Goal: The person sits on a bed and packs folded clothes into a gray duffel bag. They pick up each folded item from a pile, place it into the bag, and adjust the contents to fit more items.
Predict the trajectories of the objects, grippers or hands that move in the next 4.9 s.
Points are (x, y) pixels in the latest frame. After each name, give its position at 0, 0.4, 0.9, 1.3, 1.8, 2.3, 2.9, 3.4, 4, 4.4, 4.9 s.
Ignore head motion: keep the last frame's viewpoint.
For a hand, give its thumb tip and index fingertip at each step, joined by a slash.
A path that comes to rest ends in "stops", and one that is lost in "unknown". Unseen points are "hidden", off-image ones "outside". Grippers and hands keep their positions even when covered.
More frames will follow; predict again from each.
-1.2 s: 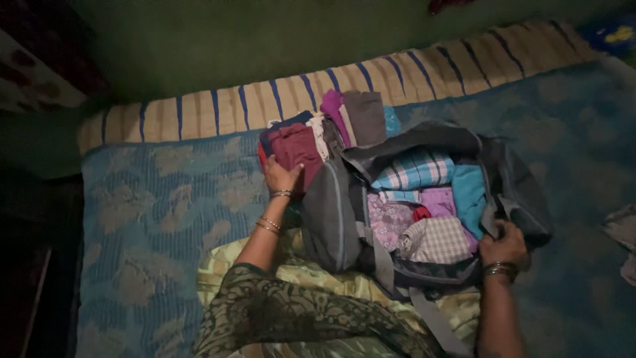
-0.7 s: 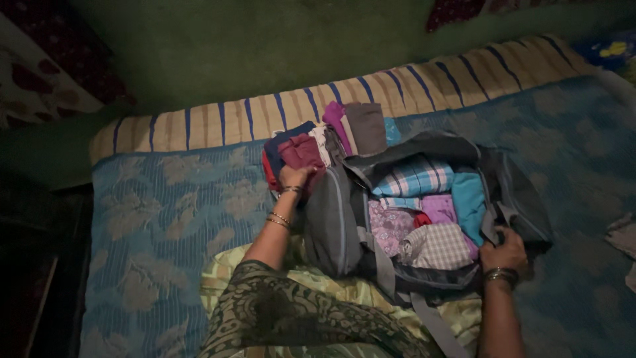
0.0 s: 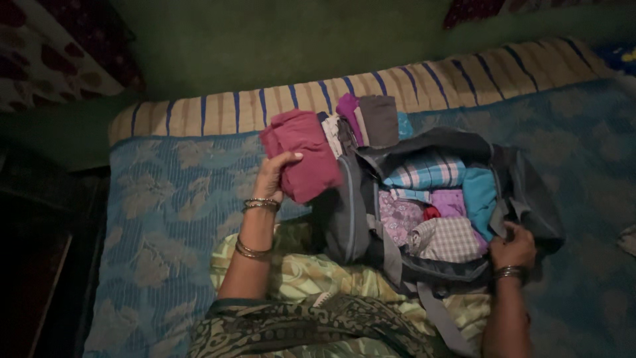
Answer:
folded maroon garment: (302, 156) (322, 197) (362, 243) (380, 241) (449, 248) (476, 283) outside (565, 226) (440, 236) (451, 236) (440, 236)
left hand: (295, 155)/(298, 149) (311, 203)/(316, 183) (349, 251)/(359, 231) (371, 250)/(378, 230) (429, 291)/(429, 240) (412, 296)/(425, 265) (431, 284)/(446, 266) (429, 284)/(427, 267) (422, 281)/(430, 276) stops
right hand: (499, 236)/(507, 225) (508, 236)/(523, 222) outside outside (434, 273)/(443, 242) (481, 283)/(486, 266) (635, 295)/outside (563, 233)/(573, 216) (449, 261)/(435, 234) (437, 256)/(432, 234) (419, 257)/(411, 244)

